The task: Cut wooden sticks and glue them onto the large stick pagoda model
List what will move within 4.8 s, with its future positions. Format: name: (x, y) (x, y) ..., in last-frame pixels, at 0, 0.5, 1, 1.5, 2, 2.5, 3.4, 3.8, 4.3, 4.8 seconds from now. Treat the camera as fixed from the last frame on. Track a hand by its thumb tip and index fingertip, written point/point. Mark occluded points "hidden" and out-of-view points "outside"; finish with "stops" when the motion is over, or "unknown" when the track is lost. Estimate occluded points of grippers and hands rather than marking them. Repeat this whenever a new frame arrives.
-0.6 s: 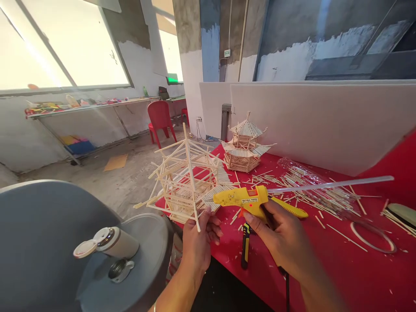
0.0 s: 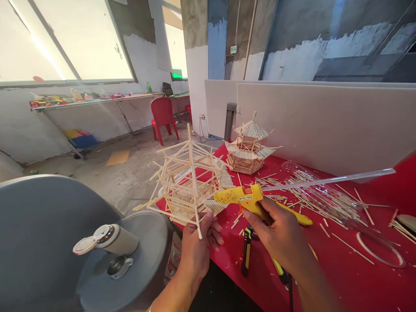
yellow hot glue gun: (244, 197) (239, 195) (236, 194) (226, 196) (218, 197) (214, 199) (213, 200) (213, 200) (221, 211) (234, 212)
large wooden stick pagoda model: (190, 182) (190, 181) (190, 180) (185, 181) (183, 184) stops
left hand: (214, 212)/(214, 222) (213, 212)/(213, 222) (214, 219)/(216, 230) (196, 221)/(198, 232) (195, 221)/(197, 233) (194, 219)/(197, 232) (192, 220)/(196, 235) (193, 221)/(197, 233) (194, 221)/(198, 234) (197, 219)/(200, 231)
right hand: (247, 210)/(252, 217) (243, 206)/(244, 208) (233, 207)/(243, 199) (226, 206)/(233, 197) (225, 207)/(226, 198) (224, 208)/(223, 200) (220, 208)/(223, 200) (221, 207)/(224, 202) (230, 218)/(232, 217) (238, 221)/(244, 215)

